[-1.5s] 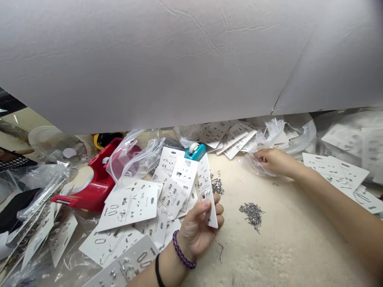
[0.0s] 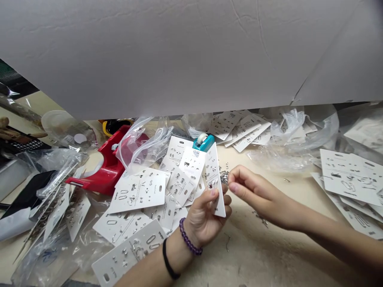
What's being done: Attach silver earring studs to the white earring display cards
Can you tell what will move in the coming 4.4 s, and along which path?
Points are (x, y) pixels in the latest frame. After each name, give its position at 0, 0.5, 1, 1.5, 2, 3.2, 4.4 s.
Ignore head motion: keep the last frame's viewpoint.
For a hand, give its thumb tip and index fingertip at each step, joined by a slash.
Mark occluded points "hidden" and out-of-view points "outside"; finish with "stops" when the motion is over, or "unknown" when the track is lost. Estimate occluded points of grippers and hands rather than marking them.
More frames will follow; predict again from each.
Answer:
white earring display card: (215, 179) (212, 179) (212, 179) (213, 179) (212, 180) (216, 172) (223, 178)
left hand: (218, 192)/(218, 185) (216, 191)/(220, 183) (216, 191)/(218, 183) (219, 192)/(222, 183) (219, 193)/(222, 188) (217, 178)/(217, 175) (225, 181)/(222, 166)
right hand: (231, 184)/(233, 191) (223, 192)/(223, 193) (222, 191)/(222, 193) (223, 192)/(223, 194) (224, 196)/(221, 195) (258, 192)/(262, 200) (251, 174)/(252, 178)

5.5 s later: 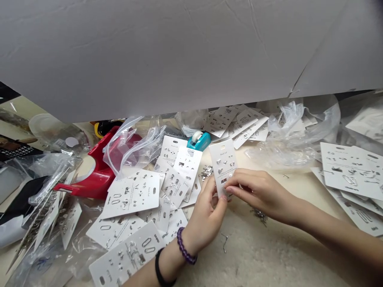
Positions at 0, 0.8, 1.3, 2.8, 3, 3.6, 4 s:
white earring display card: (224, 166) (217, 166) (197, 153) (192, 160) (192, 164) (210, 181) (209, 187)
left hand: (228, 193)/(232, 181) (213, 179)/(215, 166) (196, 170)/(196, 164) (195, 178)/(196, 169) (199, 182)/(198, 172) (212, 188)/(216, 188) (215, 193)/(214, 188)
right hand: (230, 189)/(224, 192) (241, 158)/(240, 164) (229, 169)/(224, 170) (234, 170)/(236, 176) (230, 170)/(230, 175) (219, 189)/(215, 193) (220, 193)/(217, 197)

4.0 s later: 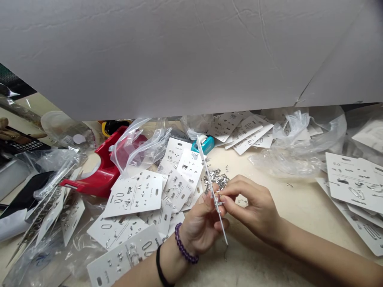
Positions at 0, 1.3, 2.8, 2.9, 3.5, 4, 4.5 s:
white earring display card: (212, 191) (223, 197) (199, 193) (199, 193) (201, 191) (204, 191) (215, 202)
left hand: (219, 197)/(217, 192) (217, 199)/(219, 186) (207, 190)/(216, 186) (207, 190)/(215, 186) (209, 191)/(216, 186) (213, 194)/(217, 187) (221, 200)/(220, 194)
right hand: (224, 197)/(221, 201) (231, 198)/(228, 204) unknown

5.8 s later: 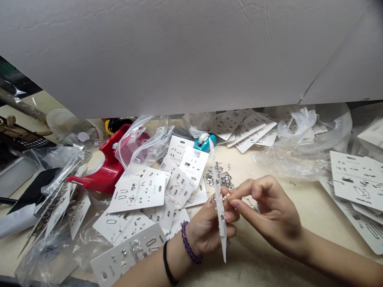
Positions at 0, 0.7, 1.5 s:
white earring display card: (219, 201) (224, 195) (223, 199)
right hand: (236, 202)/(255, 200) (233, 200)/(239, 202) (231, 202)/(228, 208)

